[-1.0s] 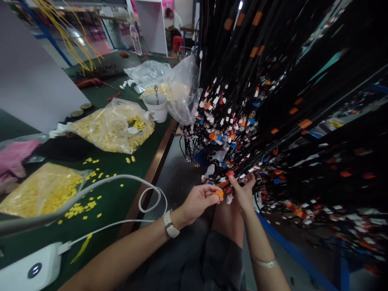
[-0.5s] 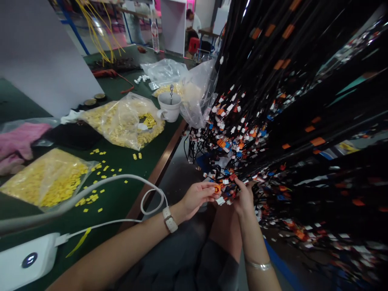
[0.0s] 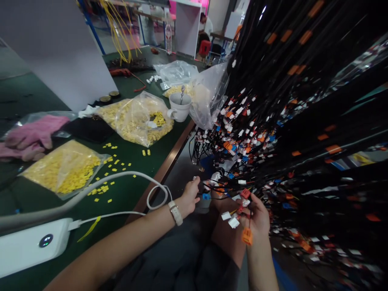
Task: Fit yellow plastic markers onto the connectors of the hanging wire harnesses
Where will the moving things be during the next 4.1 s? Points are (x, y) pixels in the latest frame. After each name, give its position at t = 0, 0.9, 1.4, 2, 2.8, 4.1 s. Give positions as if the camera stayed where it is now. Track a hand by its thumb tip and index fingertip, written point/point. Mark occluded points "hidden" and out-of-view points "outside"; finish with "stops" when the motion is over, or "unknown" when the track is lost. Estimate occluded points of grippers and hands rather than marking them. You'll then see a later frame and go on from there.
black wire harness with coloured connectors: (235, 202) (235, 205) (234, 207) (240, 208) (236, 212) (234, 203)
left hand: (198, 177)/(200, 181) (205, 176)/(209, 180) (206, 176)/(209, 182) (206, 177)/(209, 183) stops
right hand: (250, 195)/(246, 195) (252, 202)/(248, 201) (244, 204)/(244, 204) (260, 201)/(252, 193) unknown

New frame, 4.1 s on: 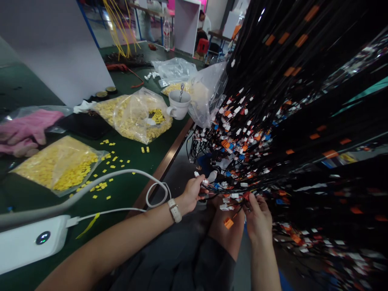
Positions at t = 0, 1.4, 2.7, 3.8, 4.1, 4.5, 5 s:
black wire harness with coloured connectors: (232, 199) (234, 201) (233, 171) hidden hidden hidden hidden
black wire harness bundle with coloured connectors: hidden hidden hidden hidden (297, 163) (278, 180) (259, 181)
left hand: (205, 175)/(208, 183) (207, 176)/(210, 183) (206, 182)/(201, 176) (208, 184)/(207, 185) (211, 186)/(210, 188) (214, 189)/(214, 191) (219, 195)/(217, 196)
right hand: (252, 195)/(256, 195) (248, 202)/(251, 201) (242, 168)/(254, 159) unknown

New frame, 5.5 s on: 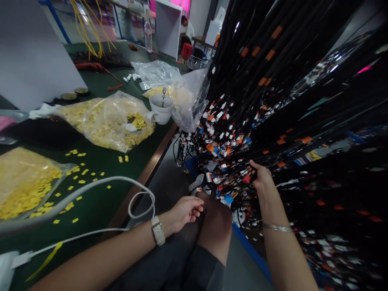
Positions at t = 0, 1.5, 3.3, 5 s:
black wire harness bundle with coloured connectors: (236, 181) (235, 198) (241, 212) (243, 209)
left hand: (204, 204)/(203, 204) (203, 201)/(203, 205) (91, 218)/(89, 216) (76, 185)/(74, 185)
right hand: (247, 160)/(254, 164) (257, 174)/(260, 175) (261, 196)/(263, 189) (262, 197)/(264, 188)

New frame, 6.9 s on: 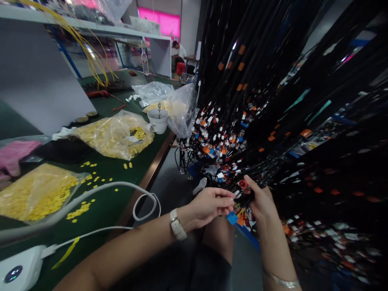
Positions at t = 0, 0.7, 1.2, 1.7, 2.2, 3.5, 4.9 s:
small yellow plastic marker: (234, 198) (234, 179) (239, 181) (240, 181) (241, 181) hidden hidden
left hand: (237, 203)/(236, 199) (237, 180)/(235, 183) (239, 181)/(238, 183) (240, 180)/(240, 183) (239, 181)/(240, 183) (245, 187)/(246, 190) (244, 186)/(246, 189)

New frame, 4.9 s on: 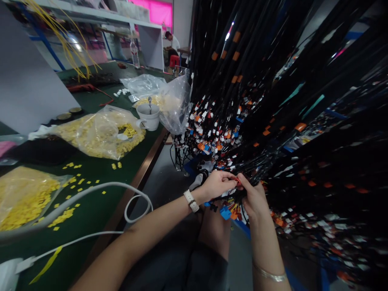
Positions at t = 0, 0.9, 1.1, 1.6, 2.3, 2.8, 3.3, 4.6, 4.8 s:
left hand: (239, 183)/(241, 186) (223, 197)/(221, 189) (217, 192)/(216, 192) (222, 196)/(217, 197) (222, 190)/(215, 199) (222, 211)/(220, 210) (222, 207)/(213, 206) (213, 169)/(204, 182) (215, 179)/(207, 185)
right hand: (239, 176)/(243, 174) (250, 173)/(249, 174) (248, 177)/(252, 173) (242, 184)/(242, 183) (243, 188)/(244, 186) (237, 184)/(241, 183) (235, 185)/(242, 182) (243, 193)/(248, 191) (245, 193)/(248, 189)

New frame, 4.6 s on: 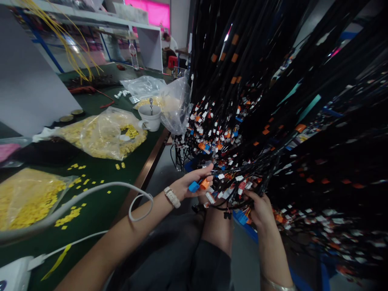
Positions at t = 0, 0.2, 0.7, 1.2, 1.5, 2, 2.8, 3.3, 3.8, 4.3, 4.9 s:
black wire harness bundle with coloured connectors: (230, 193) (231, 193) (233, 195) (234, 196) stops
left hand: (214, 167)/(207, 180) (217, 176)/(209, 182) (213, 178)/(212, 183) (209, 176)/(209, 180) (210, 176)/(209, 180) (210, 177)/(210, 181) (210, 177)/(209, 182) (211, 178)/(209, 182) stops
right hand: (244, 190)/(249, 187) (245, 190)/(248, 186) (250, 195)/(247, 189) (245, 195)/(244, 193) (247, 194)/(247, 195) (253, 196)/(253, 207) (256, 196)/(256, 209) (256, 196)/(260, 212) unknown

